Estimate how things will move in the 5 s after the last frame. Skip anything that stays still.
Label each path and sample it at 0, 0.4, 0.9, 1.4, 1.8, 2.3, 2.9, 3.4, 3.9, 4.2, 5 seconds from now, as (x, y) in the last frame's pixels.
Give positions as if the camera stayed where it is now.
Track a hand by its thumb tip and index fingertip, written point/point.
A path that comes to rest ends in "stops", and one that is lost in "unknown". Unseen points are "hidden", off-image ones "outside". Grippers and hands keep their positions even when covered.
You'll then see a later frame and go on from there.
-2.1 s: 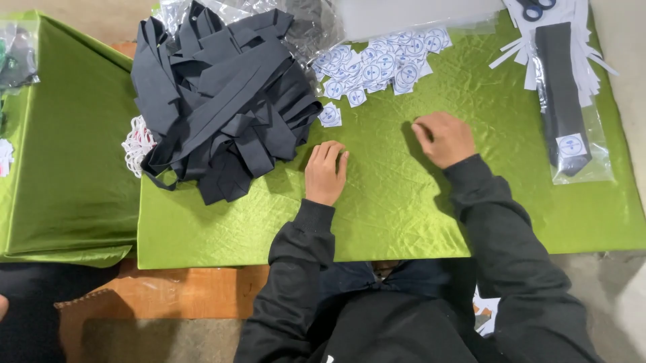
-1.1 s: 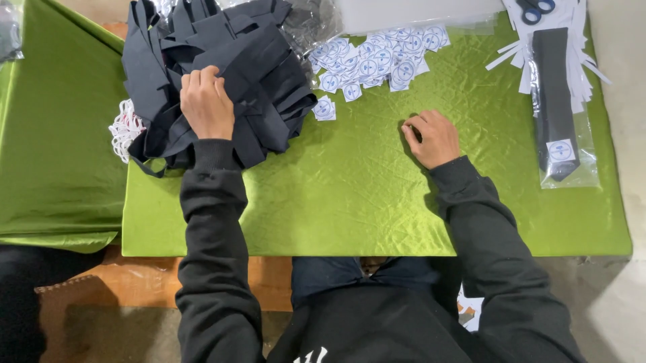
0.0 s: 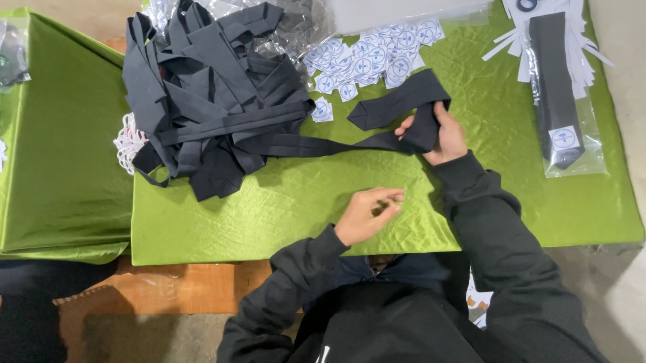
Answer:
dark grey necktie: (368, 143) (358, 153) (351, 154) (339, 144) (303, 131) (303, 130) (308, 124) (295, 127) stops
left hand: (397, 207)/(405, 194) (423, 141)/(403, 143) (396, 140)/(370, 131) (316, 146)/(267, 122) (183, 142)/(169, 143) (170, 159)/(184, 158) (405, 132)/(365, 101) (374, 118)/(379, 101) (376, 117)/(383, 101) (384, 118)/(393, 107) (367, 117)/(372, 104)
right hand: (440, 100)/(412, 114) (420, 119)/(417, 111) (425, 114)/(416, 106) (448, 91)/(434, 106) (462, 91)/(447, 100) (454, 91)/(431, 110) (407, 129)/(399, 121) (427, 105)/(421, 109) (436, 98)/(418, 114) (419, 103)/(409, 109) (421, 108)/(417, 118)

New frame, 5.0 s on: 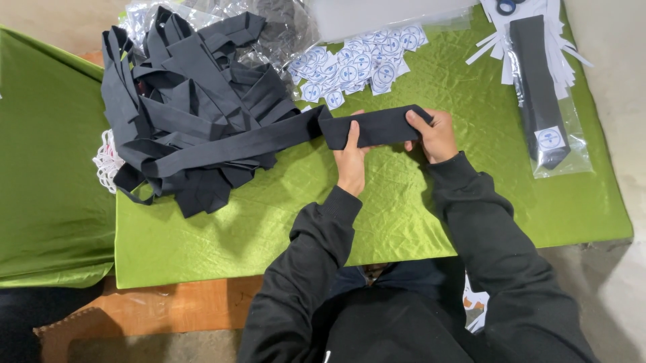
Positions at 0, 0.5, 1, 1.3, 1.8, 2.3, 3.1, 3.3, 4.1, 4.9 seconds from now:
dark grey necktie: (285, 132) (285, 132) (285, 132) (284, 133) (284, 133) (283, 134) (283, 136) (289, 139) (297, 152) (312, 160)
left hand: (355, 122)/(359, 110) (384, 131)/(369, 114) (376, 129)/(363, 110) (375, 129)/(362, 110) (370, 129)/(359, 109) (360, 125)/(348, 109) (381, 132)/(372, 114) (386, 134)/(379, 114) (372, 128)/(365, 113) (379, 135)/(388, 134)
right hand: (407, 111)/(404, 122) (430, 96)/(420, 108) (408, 105)/(416, 110) (427, 99)/(426, 109) (427, 102)/(443, 83) (404, 140)/(391, 101) (416, 109)/(406, 109) (407, 101)/(414, 104) (404, 117)/(403, 99) (424, 105)/(411, 125)

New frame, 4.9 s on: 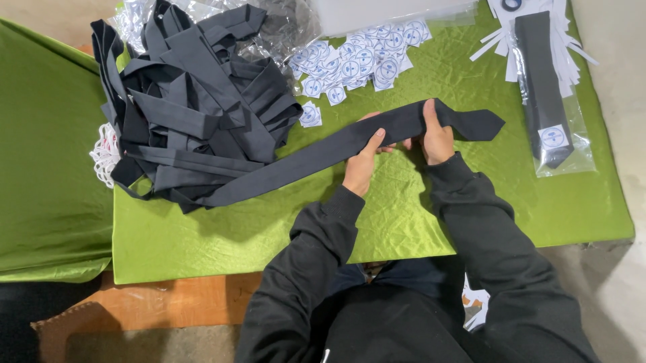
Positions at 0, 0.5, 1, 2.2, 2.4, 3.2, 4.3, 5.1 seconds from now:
dark grey necktie: (313, 157) (315, 158) (320, 155) (337, 152) (341, 152) (347, 140) (351, 143) (380, 134)
left hand: (382, 133)/(390, 132) (383, 132)/(391, 139) (386, 124)/(391, 128) (389, 134)/(392, 143) (392, 129)/(395, 131) (374, 128)/(366, 114) (380, 130)/(376, 116) (371, 125)/(379, 119)
right hand: (427, 103)/(413, 122) (410, 108)/(402, 124) (390, 129)/(395, 134) (412, 107)/(402, 137) (396, 122)/(400, 128) (443, 98)/(435, 100) (394, 128)/(400, 127) (428, 105)/(408, 136)

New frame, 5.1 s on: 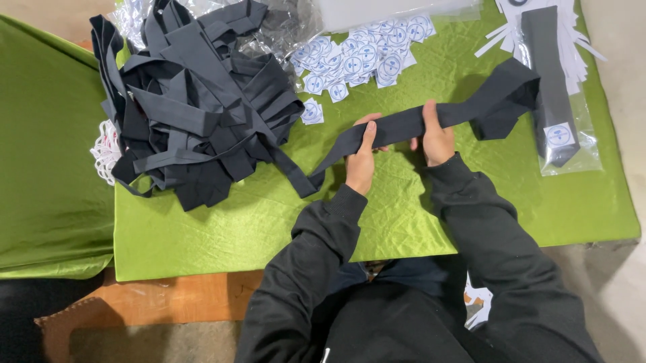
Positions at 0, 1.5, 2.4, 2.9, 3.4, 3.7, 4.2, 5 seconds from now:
dark grey necktie: (382, 130) (402, 122) (435, 117) (448, 117) (459, 116) (463, 118) (468, 111) (474, 120)
right hand: (431, 101)/(410, 133) (435, 98)/(416, 121) (398, 118)/(397, 112) (396, 121)/(400, 137) (393, 121)/(393, 123) (398, 117)/(394, 122) (405, 108)/(403, 124) (386, 133)/(388, 118)

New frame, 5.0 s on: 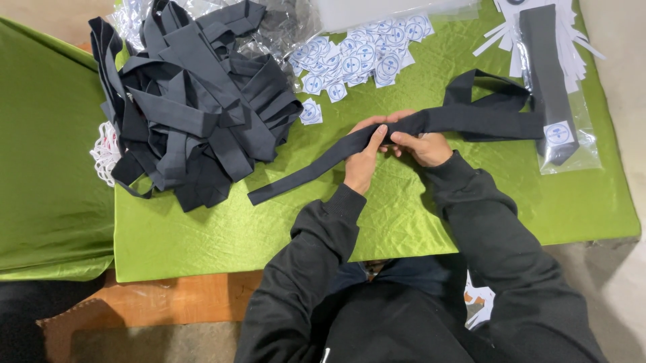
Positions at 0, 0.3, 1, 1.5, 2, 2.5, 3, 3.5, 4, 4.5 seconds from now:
dark grey necktie: (474, 120) (476, 111) (489, 112) (487, 115) (487, 117) (486, 119) (486, 119) (486, 116) stops
right hand: (387, 133)/(389, 119) (411, 113)/(409, 101) (435, 98)/(404, 89) (418, 104)/(405, 114) (396, 119)/(394, 113) (417, 108)/(393, 123) (398, 115)/(395, 129) (419, 102)/(403, 116) (396, 116)/(396, 138) (420, 102)/(410, 122)

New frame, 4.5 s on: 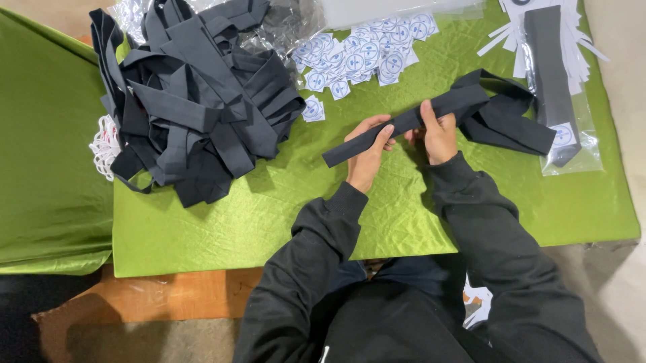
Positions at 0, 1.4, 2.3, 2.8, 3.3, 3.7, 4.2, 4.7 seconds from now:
dark grey necktie: (490, 113) (489, 110) (486, 121) (485, 120) (477, 101) (478, 89) (433, 96) (396, 124)
left hand: (390, 125)/(388, 117) (387, 125)/(384, 116) (380, 124)/(385, 122) (391, 131)/(383, 116) (343, 132)/(342, 115) (294, 125)/(285, 114) (144, 141)/(143, 144) (79, 181)/(75, 177)
right hand: (423, 102)/(412, 122) (398, 117)/(397, 123) (411, 108)/(402, 130) (406, 110)/(400, 121) (479, 92)/(455, 83) (497, 87)/(486, 84) (520, 102)/(537, 93) (488, 108)/(513, 83)

